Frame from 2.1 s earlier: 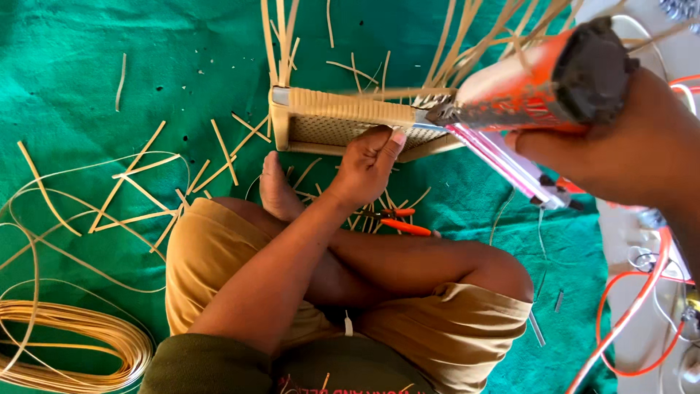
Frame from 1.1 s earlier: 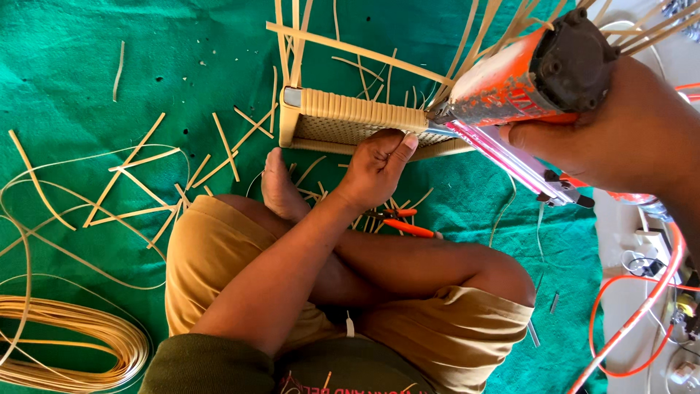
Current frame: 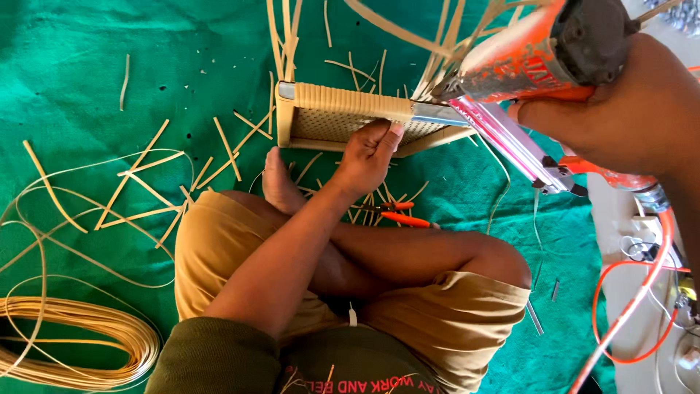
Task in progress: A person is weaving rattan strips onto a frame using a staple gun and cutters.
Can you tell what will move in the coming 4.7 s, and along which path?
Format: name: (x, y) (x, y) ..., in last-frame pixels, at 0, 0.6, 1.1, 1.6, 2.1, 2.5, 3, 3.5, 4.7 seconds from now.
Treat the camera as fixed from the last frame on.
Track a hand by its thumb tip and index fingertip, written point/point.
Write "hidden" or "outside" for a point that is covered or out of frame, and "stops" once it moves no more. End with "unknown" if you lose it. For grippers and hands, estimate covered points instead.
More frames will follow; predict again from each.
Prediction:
orange pneumatic staple gun: (536, 77) (537, 106) (537, 135) (504, 156) (457, 165) (450, 173) stops
orange-handled cutters: (396, 212) (396, 212) (396, 212) (396, 212) (396, 212) (384, 205) (439, 237) (439, 225) (448, 143)
right hand: (528, 113)/(528, 84) (532, 140)/(530, 100) (520, 175)/(543, 181) (500, 184)/(508, 168) (437, 192)/(444, 148) (386, 215)/(379, 201) (438, 247)/(418, 221) (471, 237)/(424, 211) (445, 156)/(443, 120)

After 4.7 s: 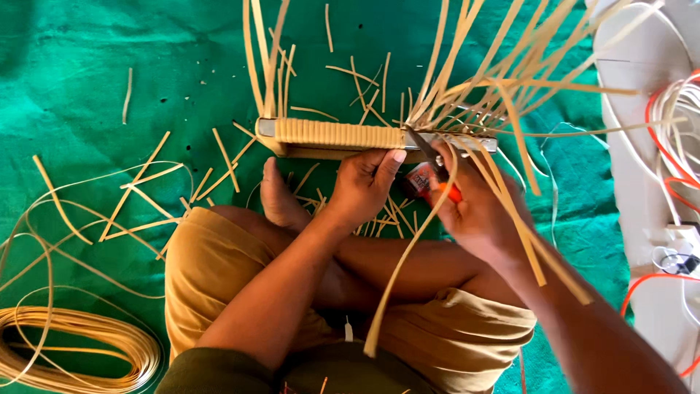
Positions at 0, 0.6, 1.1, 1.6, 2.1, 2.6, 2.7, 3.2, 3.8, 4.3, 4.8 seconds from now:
woven rattan panel on metal frame: (372, 139) (378, 135) (387, 145) (395, 100) (388, 127) (387, 137) (387, 138) (382, 142) (386, 135) stops
orange-handled cutters: (437, 170) (431, 216) (414, 211) (418, 210) (422, 208) (457, 202) (467, 187) (442, 162) (446, 158) (440, 161) (444, 167)
left hand: (396, 144)/(391, 178) (395, 146)/(394, 177) (415, 175)/(409, 151) (385, 113)/(403, 64) (438, 89)/(387, 92) (428, 94)/(373, 109) (424, 98)/(385, 117) (421, 101)/(387, 125) (428, 92)/(388, 113) (433, 92)/(389, 114) (439, 79)/(376, 106)
right hand: (437, 181)/(434, 142) (413, 230)/(411, 198) (403, 222)/(409, 197) (406, 219)/(409, 192) (407, 216)/(411, 187) (435, 216)/(436, 170) (453, 202)/(458, 159) (451, 198)/(449, 154) (437, 179)/(447, 132) (433, 185)/(441, 140) (441, 194)/(450, 144)

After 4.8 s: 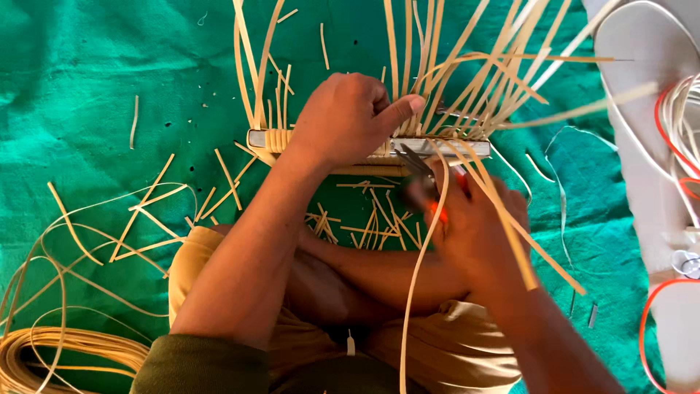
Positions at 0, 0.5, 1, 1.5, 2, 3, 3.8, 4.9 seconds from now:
woven rattan panel on metal frame: (374, 151) (371, 154) (373, 154) (372, 155) (378, 149) (373, 180) (356, 185) (360, 188)
orange-handled cutters: (429, 184) (425, 179) (425, 183) (438, 192) (397, 225) hidden hidden hidden
left hand: (420, 98)/(360, 126) (421, 101)/(359, 128) (420, 101)/(362, 132) (421, 101)/(366, 136) (391, 154)/(385, 133) (383, 194)/(386, 175) (364, 214)/(364, 209) (380, 227)/(377, 218)
right hand: (432, 209)/(437, 160) (427, 209)/(428, 154) (423, 205)/(429, 157) (426, 204)/(428, 168) (392, 243)/(394, 215) (384, 215)/(370, 217) (400, 238)/(380, 250) (419, 247)/(397, 245)

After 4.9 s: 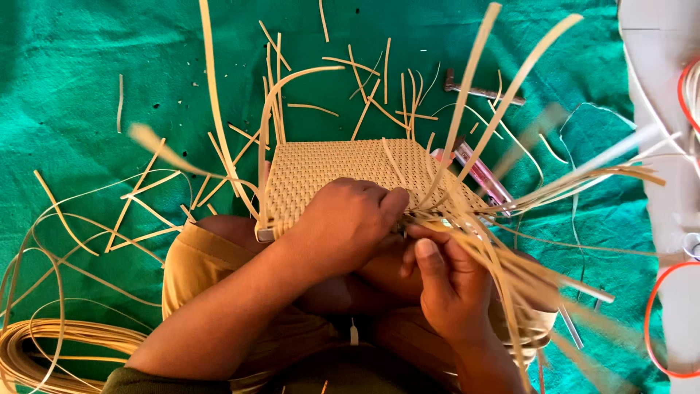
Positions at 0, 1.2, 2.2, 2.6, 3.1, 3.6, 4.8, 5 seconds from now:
woven rattan panel on metal frame: (366, 177) (369, 174) (360, 164) (359, 168) (377, 170) (373, 157) (385, 120) (390, 115)
left hand: (388, 219)/(385, 209) (403, 182)/(395, 183) (416, 197)/(425, 198) (414, 183)/(421, 187) (412, 146)/(395, 140) (411, 164)/(407, 151) (393, 135)/(388, 99) (387, 133)/(386, 98)
right hand: (431, 242)/(406, 240) (437, 215)/(445, 221) (435, 209)/(444, 210) (438, 197)/(440, 190) (431, 194)/(425, 179) (474, 140)/(435, 175) (432, 164)/(426, 207) (420, 150)/(414, 194)

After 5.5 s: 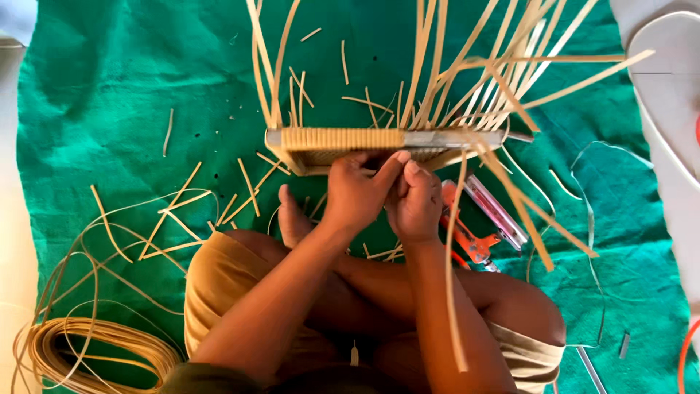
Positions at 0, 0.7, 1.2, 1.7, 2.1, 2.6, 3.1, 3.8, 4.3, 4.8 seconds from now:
woven rattan panel on metal frame: (381, 144) (375, 142) (376, 141) (365, 149) (362, 148) (360, 148) (368, 145) (372, 148) (376, 164) (378, 167)
orange pneumatic staple gun: (476, 219) (466, 212) (500, 204) (512, 124) (495, 122) (493, 121) (508, 94) (530, 174) (500, 201) (504, 212)
orange-handled cutters: (457, 258) (457, 258) (457, 258) (457, 258) (457, 258) (457, 258) (457, 258) (457, 258) (457, 258) (420, 238)
left hand: (402, 155)/(391, 159) (397, 148)/(399, 170) (402, 149)/(398, 176) (401, 160)/(395, 191) (400, 160)/(395, 189) (400, 158)/(394, 189) (401, 156)/(393, 184) (398, 159)/(396, 184) (383, 150)/(393, 160) (379, 155)/(383, 163)
right hand: (410, 166)/(406, 199) (437, 224)/(449, 223) (480, 212)/(471, 205) (504, 164)/(512, 143) (488, 161)/(475, 121) (478, 158)/(482, 134) (489, 140)/(496, 116) (521, 205)/(531, 177) (473, 216)/(476, 203) (442, 226)/(441, 214)

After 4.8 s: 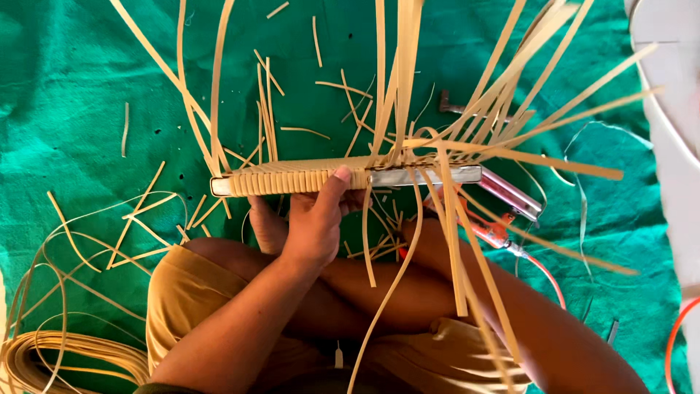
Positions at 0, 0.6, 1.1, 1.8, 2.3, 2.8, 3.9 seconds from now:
woven rattan panel on metal frame: (348, 177) (347, 178) (348, 176) (346, 177) (348, 174) (344, 191) (348, 202)
orange-handled cutters: (402, 243) (423, 231) (415, 250) (405, 244) (379, 241) (371, 260) (371, 260)
left hand: (348, 166)/(354, 172) (342, 166)/(350, 181) (372, 206)/(370, 197) (375, 208)/(373, 208) (340, 171)/(360, 200) (373, 202)/(366, 186) (372, 201)/(354, 181)
right hand: (428, 225)/(427, 212) (412, 241)/(412, 228) (420, 258)/(393, 237) (387, 199)/(388, 247) (395, 242)/(382, 221) (391, 220)/(391, 189) (344, 256)/(327, 253)

